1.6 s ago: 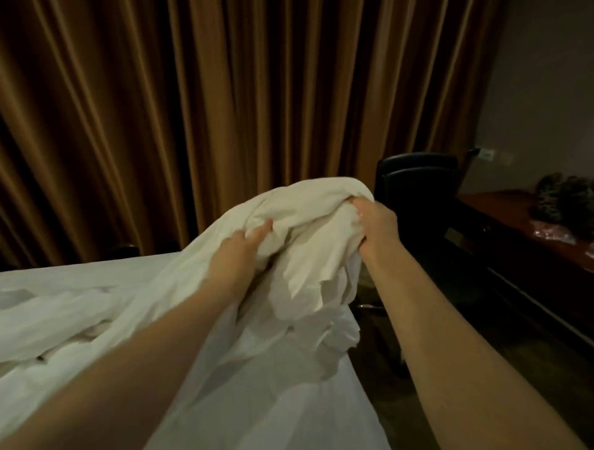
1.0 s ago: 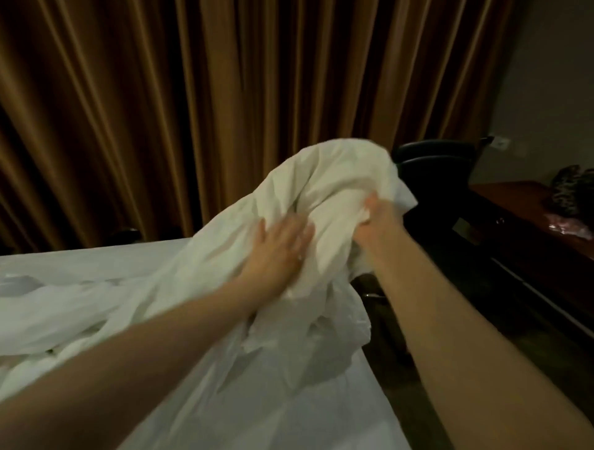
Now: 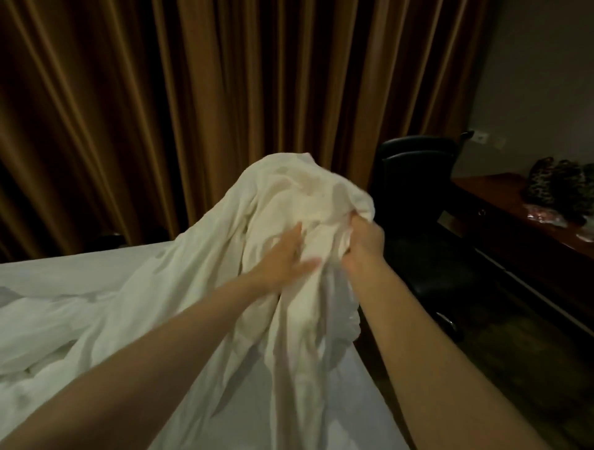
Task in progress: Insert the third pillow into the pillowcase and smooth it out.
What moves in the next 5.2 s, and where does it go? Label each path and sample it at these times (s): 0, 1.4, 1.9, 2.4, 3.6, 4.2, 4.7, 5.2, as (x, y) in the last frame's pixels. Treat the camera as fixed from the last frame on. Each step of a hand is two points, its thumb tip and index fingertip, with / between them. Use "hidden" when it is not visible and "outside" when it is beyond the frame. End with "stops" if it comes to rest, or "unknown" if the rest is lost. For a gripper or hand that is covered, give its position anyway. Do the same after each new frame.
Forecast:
white duvet: (204, 274) hidden (132, 296) (68, 426) (186, 391) (124, 377) (99, 372) (99, 372)

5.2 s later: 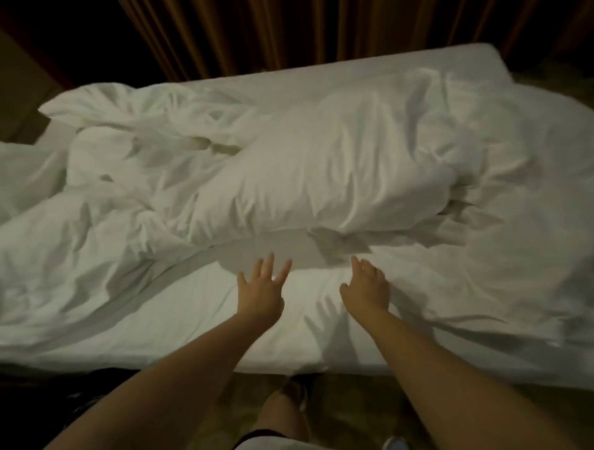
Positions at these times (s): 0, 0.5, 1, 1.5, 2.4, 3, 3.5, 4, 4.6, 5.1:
white duvet: (288, 176) (294, 169) (303, 185) (282, 201) (289, 188) (289, 188) (46, 211) outside (248, 189) (248, 189)
left hand: (279, 293)/(287, 253) (256, 190)/(265, 164) (258, 186)/(265, 164) (264, 291)/(271, 281) (169, 395)/(164, 351) outside outside outside outside (121, 239)/(90, 170)
right hand: (346, 280)/(355, 253) (318, 249)/(321, 236) (318, 286)/(317, 288) (348, 305)/(348, 301) (208, 383)/(197, 336) (27, 301)/(12, 264) (16, 248)/(31, 240) outside outside (141, 234)/(158, 171)

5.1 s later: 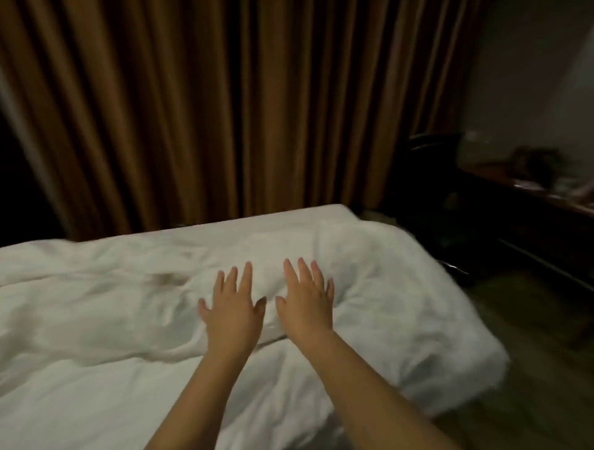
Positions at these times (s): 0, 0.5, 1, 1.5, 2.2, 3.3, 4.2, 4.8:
white duvet: (186, 325) (186, 325) (186, 325) (186, 325) (186, 325) (359, 210) (352, 176) (353, 187)
left hand: (265, 293)/(246, 259) (481, 276)/(471, 251) (522, 221)/(509, 205) (465, 204)/(451, 194) (382, 208)/(369, 204) (368, 212)/(359, 213) (361, 179)/(350, 182) (367, 190)/(355, 188)
right hand: (276, 288)/(286, 254) (508, 284)/(512, 262) (552, 237)/(547, 221) (470, 203)/(459, 194) (380, 202)/(371, 200) (347, 206)/(349, 206) (373, 181)/(369, 185) (368, 195)/(370, 204)

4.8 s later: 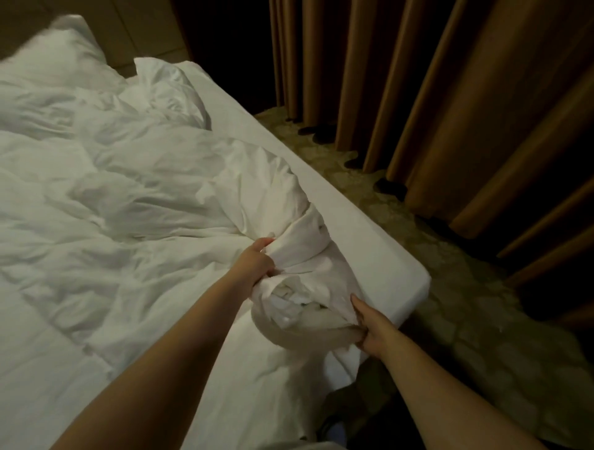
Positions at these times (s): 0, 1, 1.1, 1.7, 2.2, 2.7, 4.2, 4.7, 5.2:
white duvet: (148, 209) (140, 213) (140, 211) (127, 204) (143, 203) (144, 209) (163, 211) (168, 209) (231, 186)
left hand: (268, 267)/(277, 240) (267, 243)/(263, 235) (252, 241)/(257, 231) (284, 170)/(295, 152) (284, 235)/(260, 184) (284, 184)/(303, 165) (307, 189)/(327, 182) (335, 186)/(350, 191) (409, 107)/(414, 103)
right hand: (346, 294)/(339, 310) (322, 240)/(315, 260) (312, 239)/(308, 260) (307, 182)/(306, 179) (388, 202)/(381, 200) (326, 216)/(339, 190) (370, 236)/(391, 238) (375, 224)/(369, 238) (569, 66)/(546, 77)

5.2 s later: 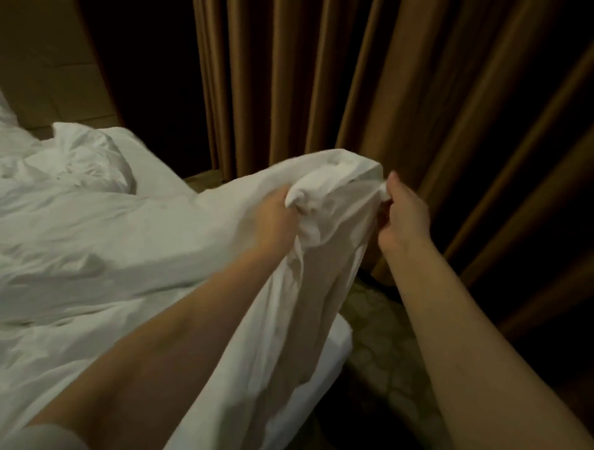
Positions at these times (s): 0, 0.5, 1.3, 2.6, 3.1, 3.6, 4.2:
white duvet: (144, 255) (172, 263) (92, 290) outside (49, 353) (49, 331) (25, 329)
left hand: (291, 192)/(298, 188) (327, 232)/(331, 220) (209, 257)/(226, 243) outside outside outside (139, 331)/(121, 302)
right hand: (385, 172)/(378, 176) (385, 247)/(377, 251) (300, 276)/(322, 253) (252, 334)/(254, 326) (317, 253)/(315, 246) (271, 293)/(261, 298) (138, 308)/(163, 287)

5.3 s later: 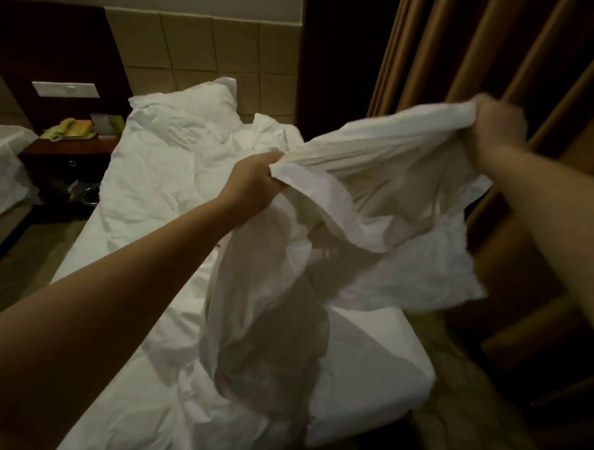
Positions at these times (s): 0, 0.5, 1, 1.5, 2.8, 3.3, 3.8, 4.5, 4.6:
white duvet: (227, 232) (247, 236) (253, 254) (228, 285) (46, 298) outside (258, 256) stops
left hand: (295, 168)/(297, 167) (366, 306)/(365, 292) (293, 354)/(294, 339) (190, 412)/(201, 375) outside outside outside (356, 426)/(378, 378) (402, 395)/(422, 354)
right hand: (478, 108)/(472, 115) (462, 312)/(474, 325) outside/(291, 440) (199, 432)/(252, 434) outside outside outside (374, 427)/(410, 402) (416, 395)/(447, 374)

